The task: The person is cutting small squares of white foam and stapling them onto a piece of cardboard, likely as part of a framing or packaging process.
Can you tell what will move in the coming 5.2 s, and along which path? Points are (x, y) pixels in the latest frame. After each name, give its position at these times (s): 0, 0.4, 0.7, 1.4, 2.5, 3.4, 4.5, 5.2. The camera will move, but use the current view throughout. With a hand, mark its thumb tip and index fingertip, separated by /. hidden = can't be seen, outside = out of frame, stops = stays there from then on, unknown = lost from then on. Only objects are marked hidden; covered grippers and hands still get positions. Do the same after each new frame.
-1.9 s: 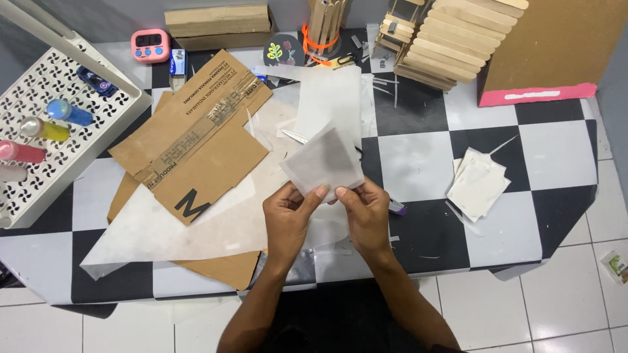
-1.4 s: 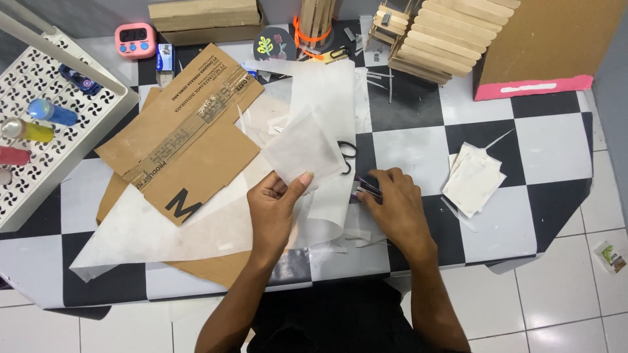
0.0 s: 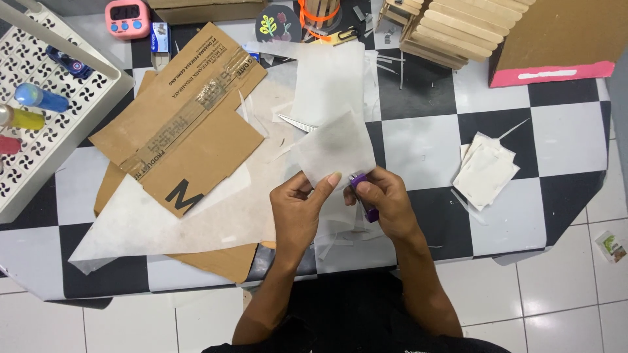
small folded white foam square: (334, 150) (330, 150) (333, 152) (339, 157) (335, 159) (327, 165) (330, 180) (327, 183)
purple stapler: (365, 196) (363, 198) (360, 199) (361, 202) (360, 204) (399, 159) (397, 146) (393, 148)
left hand: (339, 175)/(334, 172) (335, 177)/(329, 172) (340, 178)/(334, 171) (343, 177)/(341, 175) (338, 182)/(335, 182) (324, 186)/(321, 186) (313, 176)/(316, 176) (306, 176)/(312, 186)
right hand: (360, 185)/(346, 171) (357, 187)/(342, 171) (352, 190)/(341, 176) (355, 191)/(349, 190) (354, 196)/(345, 181) (369, 164)/(391, 141) (358, 164)/(381, 131) (357, 164)/(378, 133)

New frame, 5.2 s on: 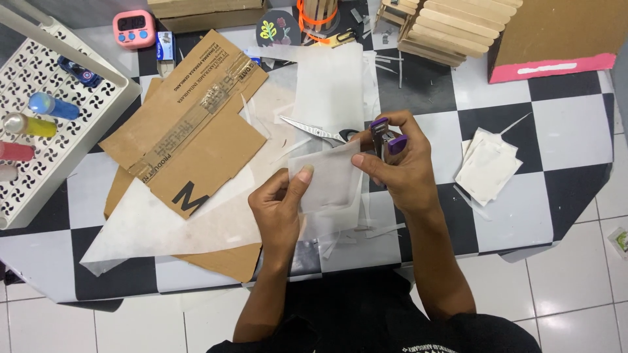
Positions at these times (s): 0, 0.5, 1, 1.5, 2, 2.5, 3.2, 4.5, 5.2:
small folded white foam square: (325, 178) (327, 197) (314, 139) (310, 130) (326, 137) (331, 139) (310, 135) (275, 140) (276, 136)
purple stapler: (387, 139) (351, 174) (363, 155) (352, 180) (353, 182) (354, 187) (375, 150) (398, 156) (398, 156)
black-handled scissors: (328, 135) (328, 135) (328, 135) (328, 135) (328, 135) (328, 135) (328, 135) (338, 159) (330, 177)
left hand: (305, 173)/(311, 183) (328, 187)/(329, 183) (332, 170)/(324, 157) (317, 166)/(312, 164) (334, 171)/(329, 166) (337, 174)/(332, 169) (302, 172)/(300, 168) (283, 182)/(269, 164) (313, 163)/(286, 151)
right hand: (354, 158)/(374, 127) (339, 188)/(334, 161) (340, 149)/(360, 135) (354, 162)/(340, 156) (346, 163)/(343, 179) (349, 164)/(343, 174) (353, 155)/(372, 135) (352, 184)/(341, 157) (329, 219)/(324, 177)

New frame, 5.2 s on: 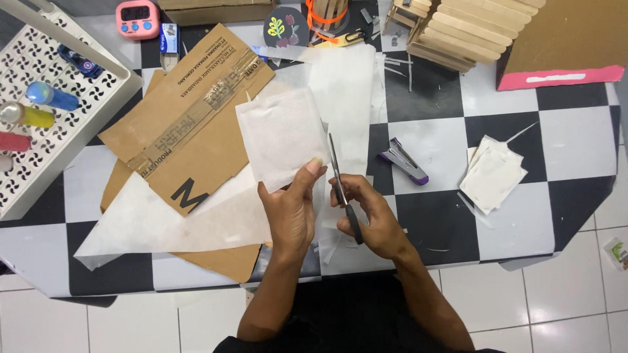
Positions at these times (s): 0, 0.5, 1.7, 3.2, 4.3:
small folded white foam square: (282, 137) (282, 137) (284, 138) (313, 158) (334, 162)
black-handled scissors: (339, 184) (338, 185) (338, 181) (352, 171) (399, 153)
left hand: (319, 167)/(291, 153) (323, 160)/(290, 151) (326, 158)/(289, 145) (340, 190)/(316, 171) (338, 171)/(338, 160)
right hand: (333, 225)/(329, 181) (330, 220)/(327, 181) (328, 216)/(328, 181) (337, 203)/(339, 176) (352, 172)/(369, 154)

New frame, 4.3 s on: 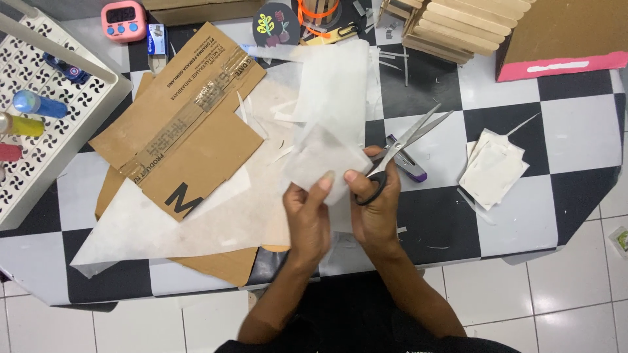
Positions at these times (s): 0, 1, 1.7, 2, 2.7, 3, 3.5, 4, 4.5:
small folded white foam square: (327, 163) (271, 144) (271, 146) (274, 149) (287, 156) (290, 159) (297, 160) (303, 166) (316, 174)
black-handled scissors: (392, 152) (342, 200) (333, 189) (332, 187) (335, 182) (336, 181) (337, 175) (357, 162) (391, 142)
left hand: (330, 173)/(331, 160) (301, 161)/(281, 141) (307, 164)/(282, 144) (309, 168)/(285, 147) (317, 174)/(299, 158) (319, 178)/(302, 163) (328, 181)/(310, 169) (330, 187)/(312, 186) (328, 203)/(316, 194)
right hand: (346, 172)/(364, 153) (333, 228)/(321, 187) (325, 224)/(319, 185) (325, 223)/(320, 184) (325, 219)/(323, 182) (326, 214)/(323, 184) (327, 210)/(325, 180) (339, 196)/(338, 165) (352, 168)/(365, 143)

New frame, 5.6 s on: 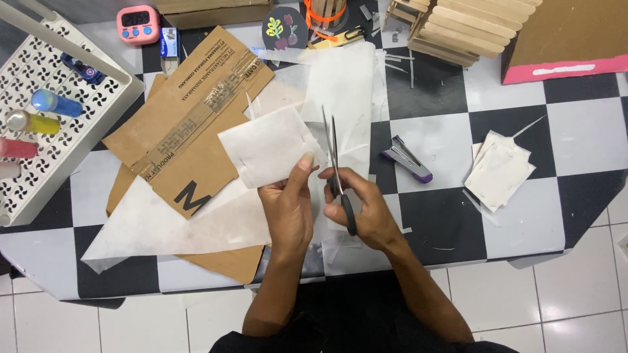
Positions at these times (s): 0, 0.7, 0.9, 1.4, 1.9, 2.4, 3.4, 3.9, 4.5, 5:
small folded white foam square: (270, 147) (268, 146) (268, 146) (270, 148) (269, 149) (289, 152) (325, 158) (316, 159) (294, 161) (276, 158)
black-handled scissors: (337, 175) (327, 183) (329, 188) (330, 186) (330, 184) (369, 165) (390, 150) (400, 150) (363, 163) (340, 188)
left hand: (309, 157)/(295, 139) (312, 156)/(299, 148) (318, 159)/(305, 150) (312, 155)/(296, 143) (311, 156)/(293, 140) (319, 161)/(312, 148) (352, 172)/(349, 155) (339, 171)/(330, 151) (332, 162)/(312, 139) (320, 158)/(297, 138)
right hand: (319, 210)/(319, 178) (314, 221)/(312, 184) (316, 222)/(312, 185) (317, 222)/(314, 184) (316, 219)/(316, 186) (343, 195)/(343, 164) (340, 178)/(352, 153) (353, 174)/(367, 150) (335, 196)/(342, 162) (323, 222)/(321, 191)

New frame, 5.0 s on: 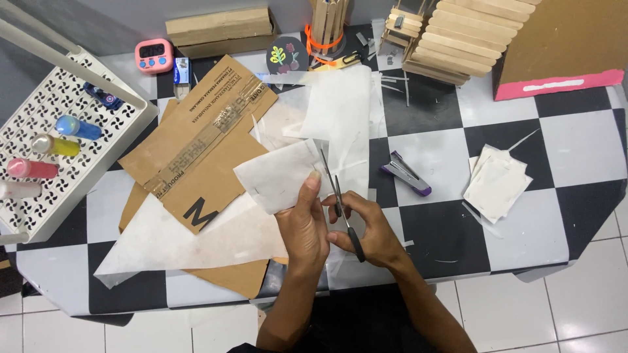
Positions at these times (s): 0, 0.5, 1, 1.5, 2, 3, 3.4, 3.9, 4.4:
small folded white foam square: (280, 176) (277, 175) (280, 175) (289, 177) (297, 178) (299, 173) (305, 182) (310, 179) (286, 163)
black-handled scissors: (341, 203) (338, 203) (340, 205) (344, 201) (344, 197) (349, 153) stops
left hand: (321, 175)/(299, 156) (316, 172)/(288, 153) (320, 174)/(293, 156) (328, 175)/(302, 156) (333, 178)/(307, 157) (328, 181)/(316, 171) (335, 189)/(326, 176) (312, 195)/(313, 198) (302, 179)/(293, 175)
right hand: (325, 236)/(323, 206) (324, 232)/(323, 205) (325, 230)/(326, 208) (328, 225)/(330, 206) (330, 217)/(332, 203) (362, 184)/(373, 151) (341, 199)/(337, 186) (353, 190)/(350, 186) (393, 172)/(390, 161)

